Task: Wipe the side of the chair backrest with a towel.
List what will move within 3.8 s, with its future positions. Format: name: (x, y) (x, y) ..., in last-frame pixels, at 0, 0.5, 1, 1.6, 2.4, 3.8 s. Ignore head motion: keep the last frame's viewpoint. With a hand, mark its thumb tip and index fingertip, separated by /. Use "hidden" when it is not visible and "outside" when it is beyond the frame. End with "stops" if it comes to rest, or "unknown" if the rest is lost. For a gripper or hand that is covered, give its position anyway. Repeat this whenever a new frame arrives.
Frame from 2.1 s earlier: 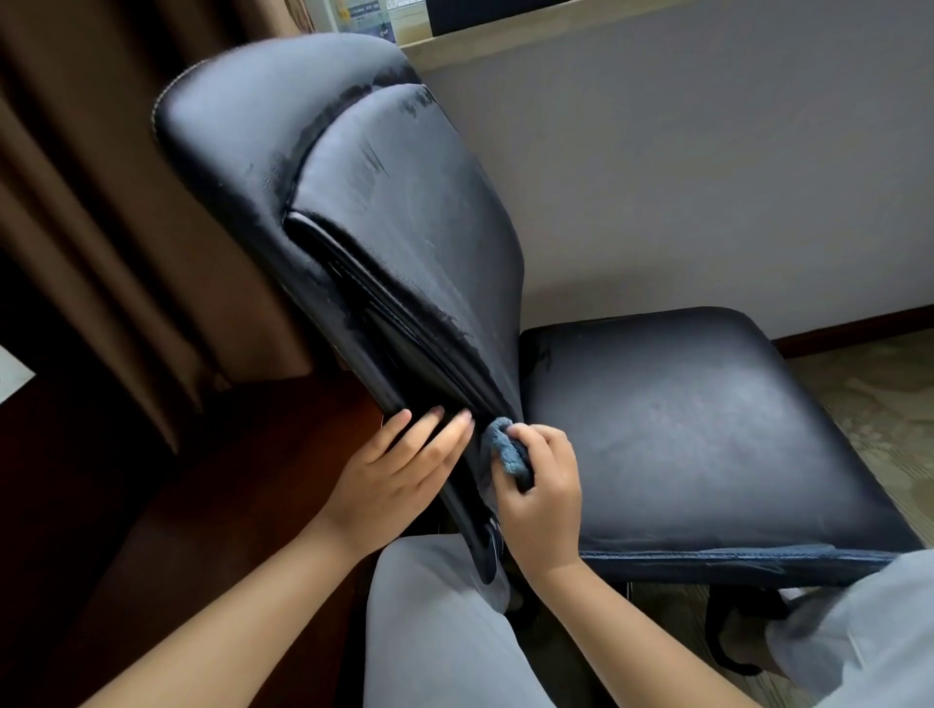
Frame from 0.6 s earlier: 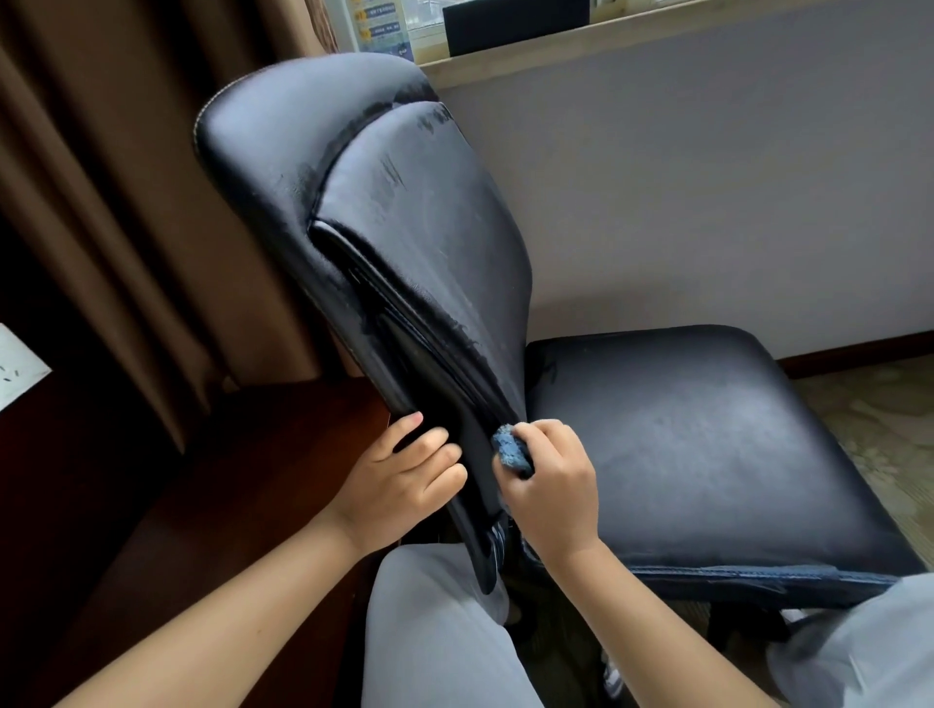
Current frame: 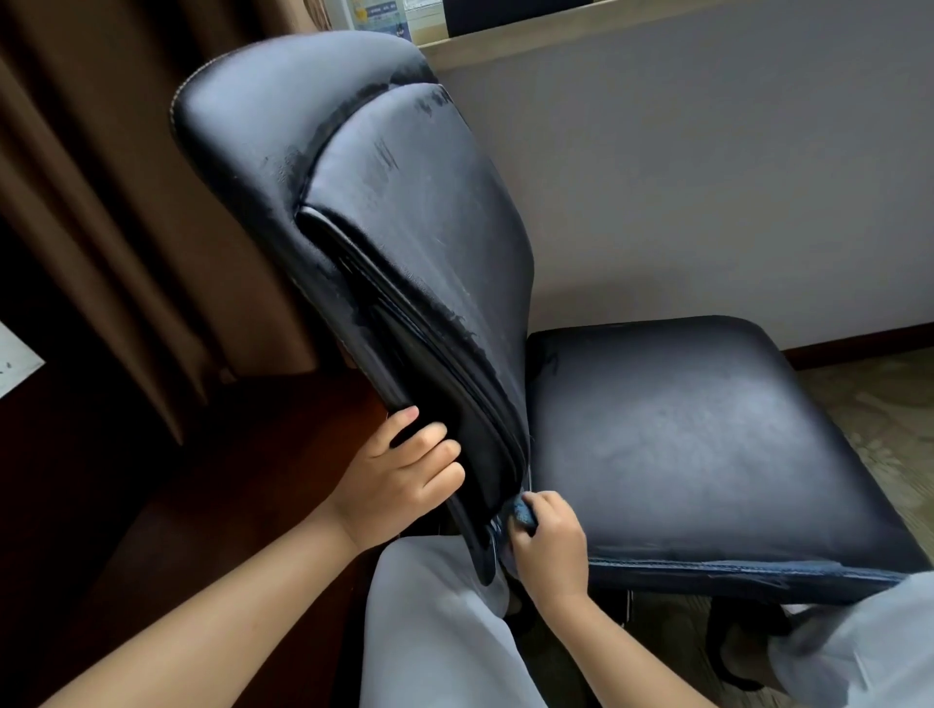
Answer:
blue towel: (520, 517) (522, 501) (502, 519) (509, 536) stops
left hand: (448, 448)/(446, 462) (446, 444)/(451, 457) (446, 443)/(448, 457) (471, 474)/(472, 481) (477, 481)/(469, 499) (482, 481)/(471, 498)
right hand: (515, 517)/(516, 496) (514, 498)/(517, 483) (496, 523)/(489, 527) (498, 535)/(500, 517) (495, 532)/(499, 511) (504, 534)/(499, 528)

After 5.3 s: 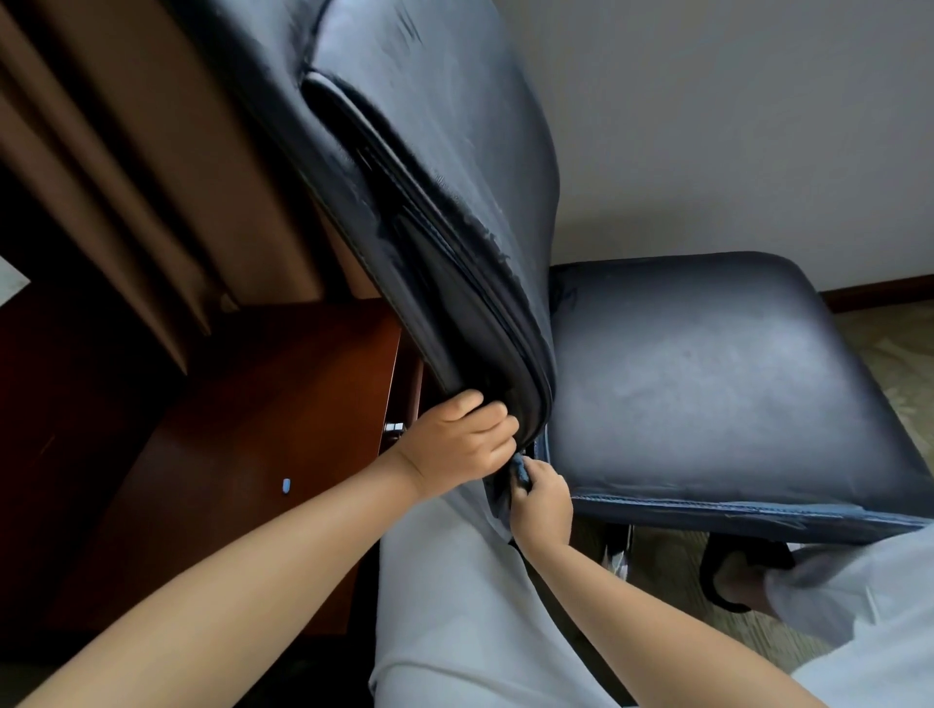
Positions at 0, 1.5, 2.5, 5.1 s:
blue towel: (520, 473) (518, 497) (512, 521) (507, 516)
left hand: (499, 418)/(488, 439) (505, 425)/(490, 441) (507, 440)/(491, 448) (513, 452)/(493, 459)
right hand: (521, 473)/(512, 471) (518, 491)/(511, 477) (519, 523)/(513, 517) (511, 500)/(503, 500)

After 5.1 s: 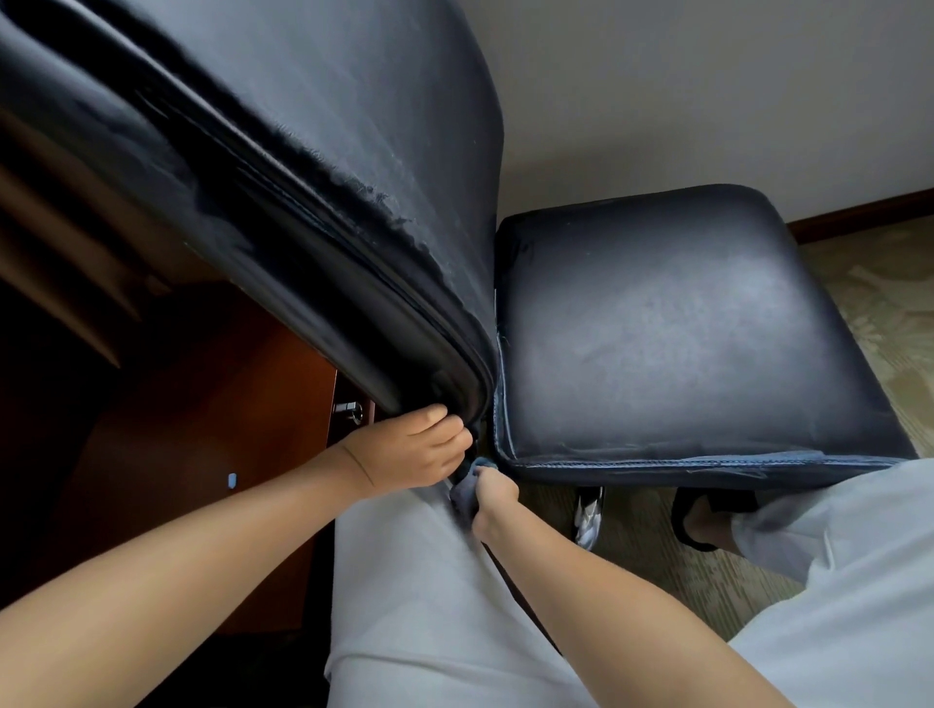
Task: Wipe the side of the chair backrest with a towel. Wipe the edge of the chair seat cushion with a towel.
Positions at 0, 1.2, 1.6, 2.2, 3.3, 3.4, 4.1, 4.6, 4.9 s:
blue towel: (468, 489) (468, 458) (484, 508) (467, 500) (542, 468) (537, 469) (555, 404) (577, 324) (566, 307)
black leather office chair: (492, 263) (497, 258) (496, 258) (492, 256) (495, 267) (493, 266) (498, 265) (503, 249) (503, 243)
left hand: (456, 432)/(439, 439) (458, 425)/(438, 432) (441, 430)/(430, 436) (450, 428)/(432, 436) (418, 433)/(423, 446) (420, 441)/(428, 447) (437, 476)/(461, 471) (571, 401)/(565, 376) (557, 383)/(556, 359)
right hand: (470, 473)/(464, 472) (474, 474)/(474, 437) (486, 495)/(486, 497) (472, 480)/(470, 485) (543, 473)/(545, 443) (536, 474)/(539, 445) (556, 405)/(556, 385) (574, 324)/(575, 307) (567, 307)/(563, 291)

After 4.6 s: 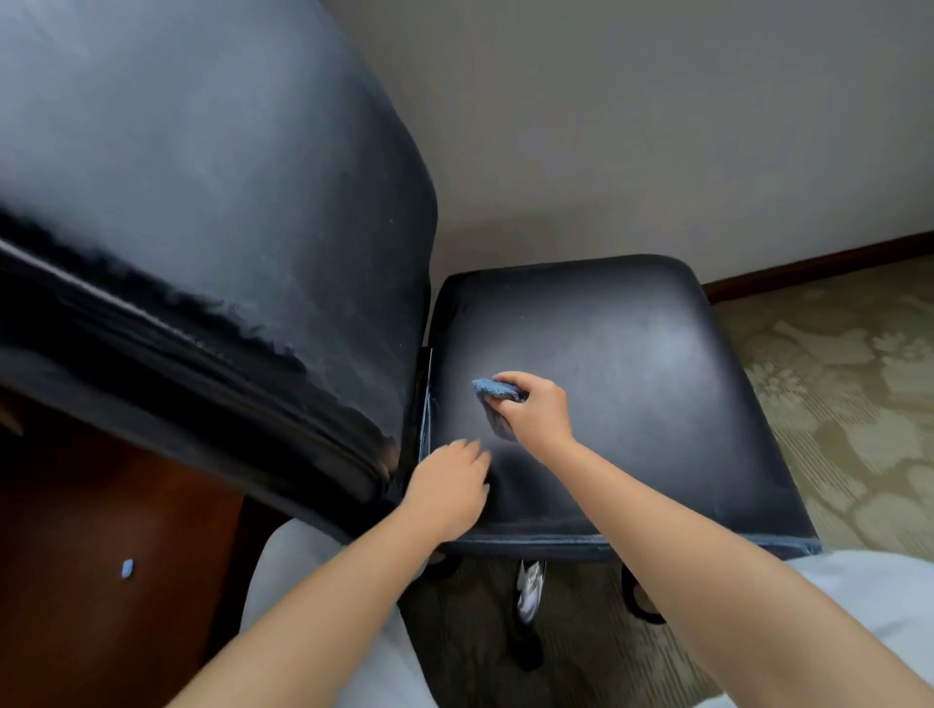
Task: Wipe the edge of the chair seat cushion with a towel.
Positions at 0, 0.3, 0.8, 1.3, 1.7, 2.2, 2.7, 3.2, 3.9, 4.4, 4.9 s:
blue towel: (496, 396) (489, 376) (455, 359) (432, 347) (432, 347) (426, 362) (428, 384) (426, 412) (428, 418) (420, 417) (416, 420)
left hand: (489, 475)/(486, 447) (479, 454)/(481, 426) (468, 416)/(471, 397) (487, 480)/(486, 450) (487, 488)/(476, 447) (492, 472)/(478, 444) (482, 477)/(482, 466) (513, 487)/(472, 462) (508, 490)/(483, 454) (490, 481)/(470, 442) (473, 469)/(459, 435)
right hand: (493, 396)/(494, 379) (490, 376)/(487, 359) (464, 357)/(456, 338) (445, 363)/(441, 355) (440, 348)/(420, 338) (433, 374)/(415, 375) (434, 389)/(412, 382) (435, 416)/(407, 416) (434, 417)/(407, 420) (432, 424)/(406, 426) (428, 415)/(397, 414)

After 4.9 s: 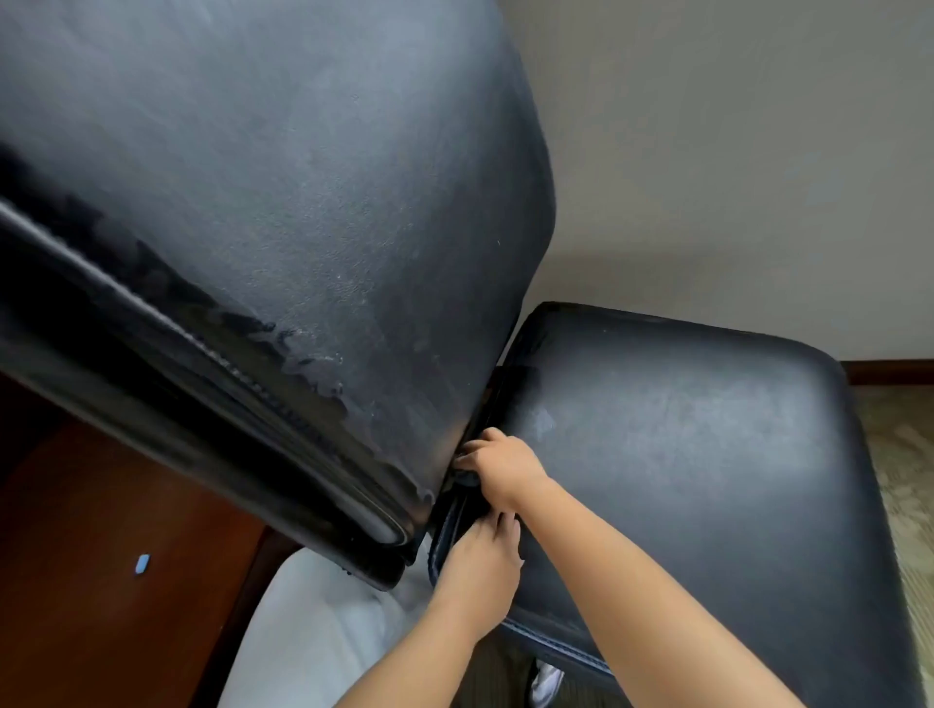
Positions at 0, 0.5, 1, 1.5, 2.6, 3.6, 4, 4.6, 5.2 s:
blue towel: (466, 469) (467, 483) (459, 502) (454, 521) (429, 542) (426, 540) (419, 516) (417, 524) (424, 520)
black leather office chair: (493, 347) (491, 353) (484, 358) (479, 362) (485, 358) (491, 353) (493, 347) (487, 351) (481, 354)
left hand: (520, 546)/(511, 500) (492, 586)/(506, 535) (430, 698)/(456, 638) (360, 588)/(376, 567) (342, 549)/(356, 537) (337, 527)/(345, 518) (343, 515)/(347, 503) stops
right hand: (480, 467)/(446, 456) (480, 476)/(448, 470) (466, 503)/(434, 490) (470, 524)/(439, 518) (439, 542)/(415, 535) (438, 546)/(417, 542) (429, 520)/(407, 504) (421, 522)/(400, 507) (429, 530)/(409, 500)

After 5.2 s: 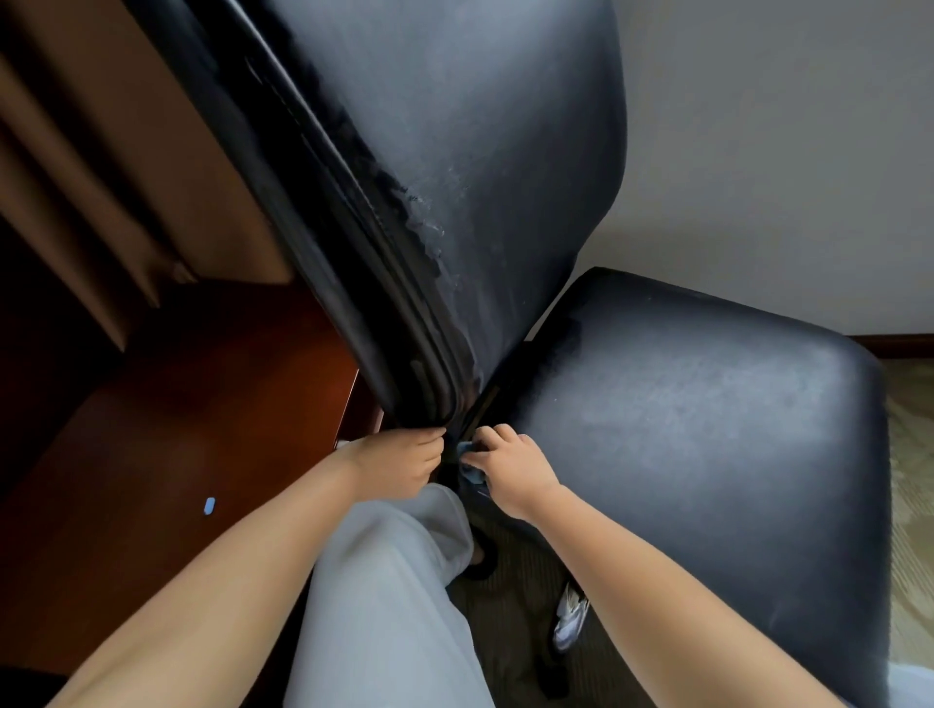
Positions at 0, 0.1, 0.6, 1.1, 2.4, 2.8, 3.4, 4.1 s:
blue towel: (471, 466) (467, 463) (476, 482) (492, 483) (466, 476) (483, 490) (490, 491) (506, 505)
left hand: (404, 462)/(408, 451) (389, 463)/(399, 449) (378, 458)/(385, 461) (386, 457)/(388, 462) (386, 454)/(388, 457) (373, 466)/(383, 468) (375, 462)/(377, 476) (437, 492)/(475, 462)
right hand: (477, 474)/(456, 448) (472, 472)/(452, 443) (486, 487)/(459, 473) (502, 490)/(474, 466) (474, 476)/(452, 461) (499, 516)/(486, 502) (499, 502)/(481, 486) (518, 530)/(499, 507)

